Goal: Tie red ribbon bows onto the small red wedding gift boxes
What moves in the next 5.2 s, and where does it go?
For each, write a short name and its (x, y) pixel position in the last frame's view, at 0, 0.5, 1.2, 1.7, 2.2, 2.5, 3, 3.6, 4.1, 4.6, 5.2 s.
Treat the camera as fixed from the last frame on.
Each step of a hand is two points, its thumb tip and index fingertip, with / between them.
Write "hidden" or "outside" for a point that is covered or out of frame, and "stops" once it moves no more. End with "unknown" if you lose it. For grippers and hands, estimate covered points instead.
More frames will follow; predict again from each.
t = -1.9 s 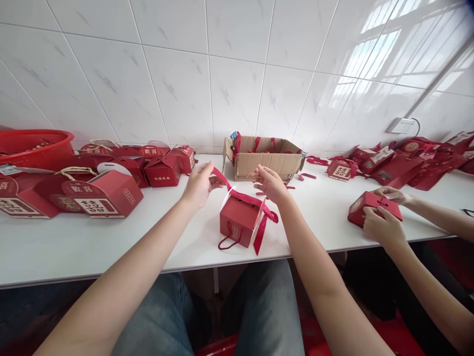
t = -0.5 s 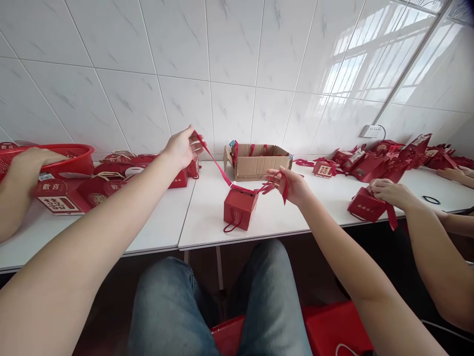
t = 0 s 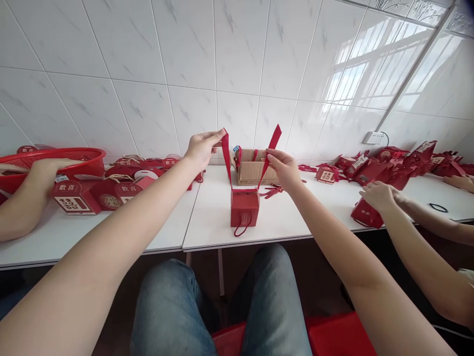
red satin ribbon: (244, 189) (243, 188) (236, 163) (240, 159) (252, 160) (249, 160) (246, 164) (246, 165) (243, 190) (246, 190) (248, 190)
left hand: (227, 132)/(223, 135) (233, 139)/(228, 134) (243, 135)/(237, 133) (255, 142)/(249, 139) (248, 153)/(246, 154) (250, 164)/(244, 168) (256, 153)/(255, 154) (247, 156)/(247, 155) (224, 174)/(223, 175) (226, 175)/(226, 182) (246, 190)/(240, 182)
right hand: (269, 156)/(267, 151) (262, 149)/(265, 139) (254, 146)/(256, 151) (244, 147)/(247, 155) (249, 146)/(247, 151) (250, 154)/(252, 159) (253, 159)/(246, 166) (255, 167)/(249, 170) (278, 203)/(273, 207) (270, 199)/(271, 203) (253, 187)/(263, 190)

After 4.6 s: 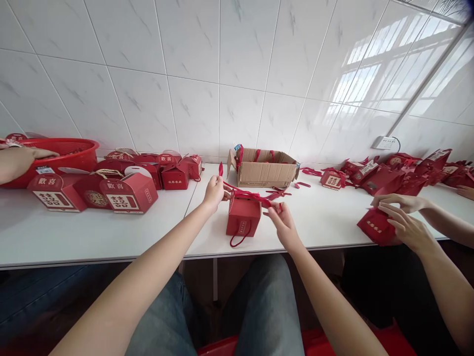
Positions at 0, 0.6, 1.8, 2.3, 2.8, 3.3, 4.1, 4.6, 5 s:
left hand: (224, 176)/(224, 183) (246, 194)/(239, 185) (238, 200)/(236, 187) (244, 203)/(245, 194) (253, 194)/(252, 192) (223, 177)/(222, 183) (218, 154)/(216, 156) (216, 150)/(215, 139) (247, 205)/(248, 198)
right hand: (272, 208)/(273, 212) (253, 192)/(265, 196) (254, 201)/(259, 193) (249, 204)/(257, 200) (257, 192)/(259, 195) (286, 188)/(283, 200) (298, 157)/(303, 168) (295, 146)/(298, 143) (250, 207)/(252, 199)

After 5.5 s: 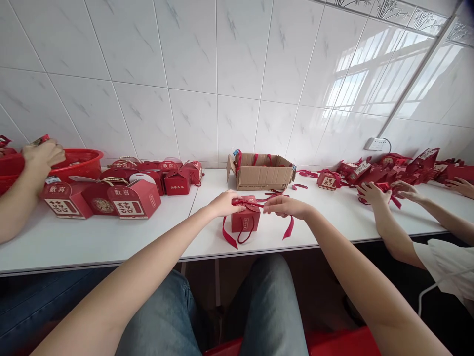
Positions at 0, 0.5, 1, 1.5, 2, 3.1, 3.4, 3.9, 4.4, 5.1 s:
small red gift box with cord handle: (245, 217) (246, 215) (240, 219) (240, 218) (239, 216) (237, 215) (237, 215) (237, 215) (237, 215) (238, 209)
red satin ribbon: (247, 203) (247, 200) (241, 203) (242, 199) (245, 199) (235, 200) (236, 201) (235, 200) (235, 200) (237, 205)
left hand: (246, 208)/(245, 203) (247, 207)/(240, 190) (232, 205)/(231, 208) (237, 203)/(243, 192) (239, 199)/(248, 200) (219, 195)/(223, 199) (224, 196)/(224, 200) (222, 197)/(218, 202) (221, 214)/(221, 210) (224, 221)/(230, 205)
right hand: (264, 212)/(265, 213) (252, 186)/(251, 195) (253, 188)/(251, 192) (240, 203)/(244, 206) (247, 205)/(254, 203) (250, 197)/(249, 199) (254, 193)/(250, 196) (254, 200)/(252, 203) (247, 226)/(244, 204) (233, 222)/(245, 197)

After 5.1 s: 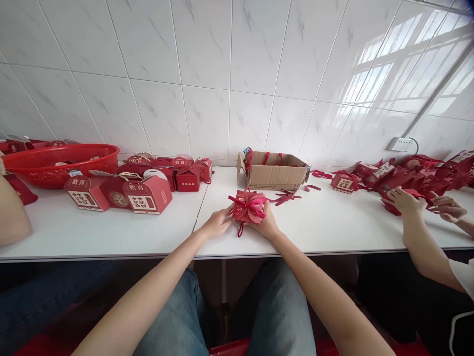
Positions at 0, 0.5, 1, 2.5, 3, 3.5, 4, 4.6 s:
small red gift box with cord handle: (249, 209) (265, 202) (396, 197) stops
red satin ribbon: (249, 205) (267, 194) (413, 195) stops
small red gift box with open flaps: (148, 194) (148, 194) (148, 194) (153, 191) (192, 194) (225, 196) stops
left hand: (233, 219)/(240, 204) (237, 227)/(239, 208) (238, 227)/(239, 209) (168, 198)/(133, 197) (193, 206)/(182, 196) (208, 221)/(205, 207) stops
right hand: (243, 222)/(256, 196) (258, 213)/(273, 195) (314, 209)/(344, 215) (327, 210)/(357, 208) (324, 216)/(325, 217) (304, 216)/(305, 210) (270, 218)/(261, 215) (270, 204)/(271, 198)

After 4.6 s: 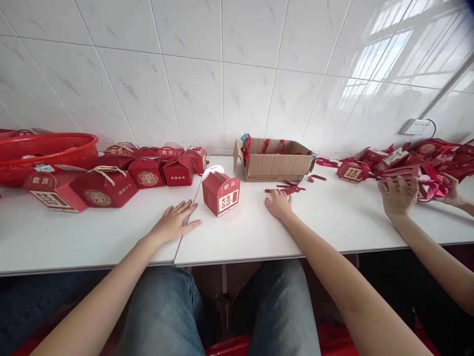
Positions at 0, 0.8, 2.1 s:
left hand: (200, 221)/(197, 204) (195, 220)/(195, 205) (294, 210)/(296, 225)
right hand: (271, 198)/(271, 191) (290, 190)/(287, 182) (287, 138)/(289, 135)

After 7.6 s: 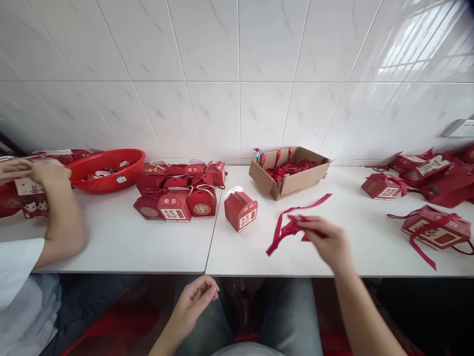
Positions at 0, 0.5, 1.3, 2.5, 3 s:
small red gift box with open flaps: (241, 210) (241, 210) (241, 208) (242, 226) (242, 226)
bunch of loose red ribbons: (293, 224) (299, 218) (306, 210) (305, 211) (296, 211)
left hand: (215, 289)/(216, 297) (231, 284)/(231, 291) (246, 223)/(237, 202) (244, 226)/(244, 220) (245, 226)/(243, 219)

